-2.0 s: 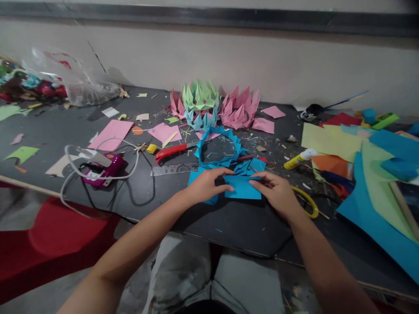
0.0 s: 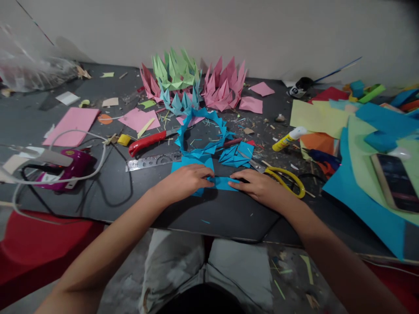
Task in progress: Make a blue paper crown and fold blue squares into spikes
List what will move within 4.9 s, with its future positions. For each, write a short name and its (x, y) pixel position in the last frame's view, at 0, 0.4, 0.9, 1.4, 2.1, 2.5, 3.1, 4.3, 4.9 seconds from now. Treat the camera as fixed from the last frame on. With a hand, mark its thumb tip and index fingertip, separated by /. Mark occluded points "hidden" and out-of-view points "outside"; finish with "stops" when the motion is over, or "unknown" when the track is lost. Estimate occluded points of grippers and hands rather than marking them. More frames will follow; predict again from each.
blue paper square: (223, 183) (227, 184) (225, 184) (223, 183) (223, 175) (226, 189) (223, 192) stops
left hand: (207, 185)/(212, 187) (213, 192)/(219, 188) (209, 197)/(223, 184) (200, 194)/(211, 182) (215, 171)/(212, 161) (215, 180)/(209, 185) (215, 181)/(214, 180) (215, 186)/(216, 185) (217, 187)/(217, 185)
right hand: (240, 186)/(228, 187) (239, 186)/(227, 187) (229, 187)/(224, 180) (238, 185)/(234, 180) (225, 171)/(225, 173) (230, 175)/(237, 183) (230, 184)/(225, 180) (230, 186)/(222, 183) (229, 185)/(222, 184)

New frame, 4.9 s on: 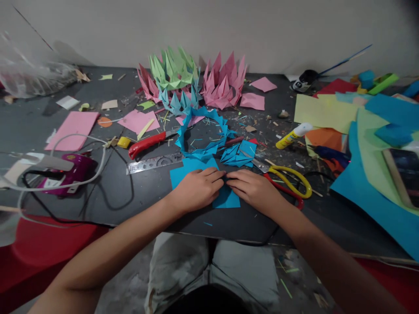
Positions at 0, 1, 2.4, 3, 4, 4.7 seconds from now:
blue paper square: (227, 195) (224, 194) (233, 188) (226, 194) stops
left hand: (219, 188)/(219, 186) (222, 217)/(219, 187) (230, 181)/(225, 179) (215, 185)/(212, 182) (219, 194)/(220, 190) (218, 194)/(220, 190)
right hand: (231, 185)/(224, 185) (228, 180)/(221, 173) (241, 178)/(241, 179) (229, 182)/(231, 184) (232, 192)/(224, 191) (231, 191)/(225, 191)

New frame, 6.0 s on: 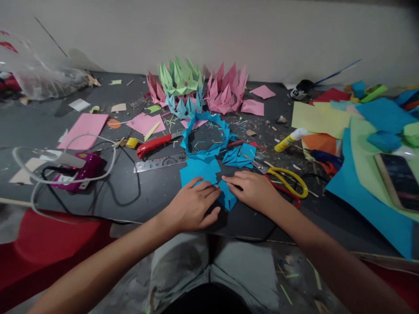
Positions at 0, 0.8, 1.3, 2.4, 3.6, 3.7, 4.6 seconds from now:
blue paper square: (227, 195) (227, 194) (233, 185) (229, 187) (230, 189) (232, 189) (235, 185)
left hand: (220, 207)/(222, 192) (223, 182)/(234, 180) (223, 183)/(226, 181) (215, 184)/(216, 185) (230, 207)/(227, 186) (234, 212)/(228, 185) (227, 192)/(227, 184)
right hand: (229, 184)/(223, 178) (236, 199)/(238, 192) (237, 180)/(232, 175) (234, 185)/(227, 183) (232, 184)/(226, 182) (232, 185)/(225, 180) (238, 197)/(238, 189)

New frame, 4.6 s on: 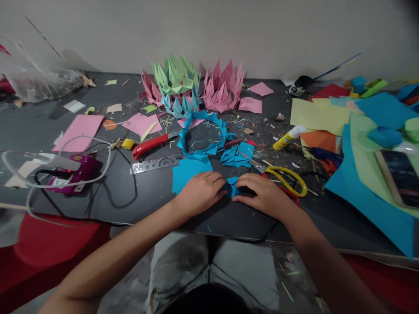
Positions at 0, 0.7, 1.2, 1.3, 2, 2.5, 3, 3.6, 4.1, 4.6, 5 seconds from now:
blue paper square: (232, 186) (233, 180) (231, 181) (230, 181) (231, 180) (231, 178) stops
left hand: (225, 193)/(224, 185) (228, 189)/(226, 187) (224, 190)/(227, 186) (223, 188)/(227, 185) (227, 192)/(224, 186) (225, 189)/(228, 184) (225, 187)/(227, 186) (227, 190)/(230, 184) (227, 192)/(228, 188) (226, 196)/(226, 196) (227, 201)/(228, 194)
right hand: (235, 198)/(235, 189) (239, 191)/(231, 191) (232, 191)/(228, 191) (232, 194)/(226, 190) (233, 195)/(230, 191) (234, 186)/(232, 188) (232, 183)/(232, 185) (231, 182)/(235, 182) stops

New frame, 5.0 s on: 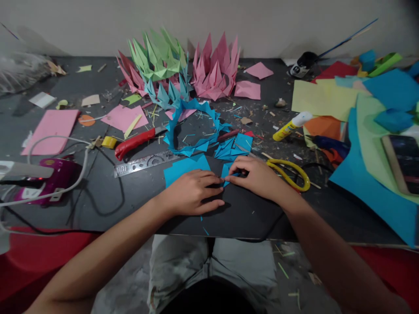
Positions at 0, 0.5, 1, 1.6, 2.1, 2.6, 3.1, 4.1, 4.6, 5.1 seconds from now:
blue paper square: (226, 174) (227, 174) (228, 175) (229, 177) (225, 179) (226, 185) (229, 189) (224, 183) stops
left hand: (223, 203)/(225, 193) (228, 211)/(226, 190) (230, 212)/(224, 189) (221, 207)/(220, 199) (225, 178)/(227, 163) (222, 176)/(225, 172) (223, 182)/(222, 180) (216, 182)/(219, 181) stops
right hand: (227, 178)/(231, 179) (228, 176)/(231, 179) (228, 179)/(234, 173) (238, 174)/(234, 174) (231, 176)/(230, 170) (229, 178)/(228, 174) (227, 181)/(229, 182) (225, 178)/(221, 177) stops

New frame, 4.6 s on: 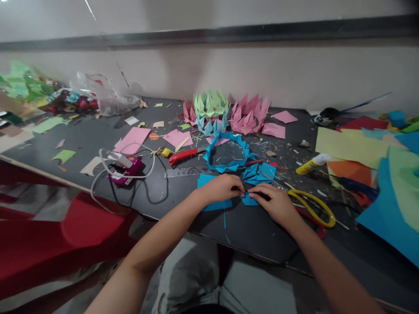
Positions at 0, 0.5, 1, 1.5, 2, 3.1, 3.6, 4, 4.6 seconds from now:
blue paper square: (249, 198) (249, 199) (247, 200) (248, 200) (249, 201) (249, 198) (251, 197) (249, 192) (248, 187)
left hand: (242, 195)/(245, 196) (243, 195)/(244, 194) (241, 195)/(241, 195) (243, 190)/(243, 190) (244, 196)/(243, 193) (241, 189)/(241, 188) (245, 195)/(246, 191) (246, 188)/(247, 185) (245, 181)/(245, 178)

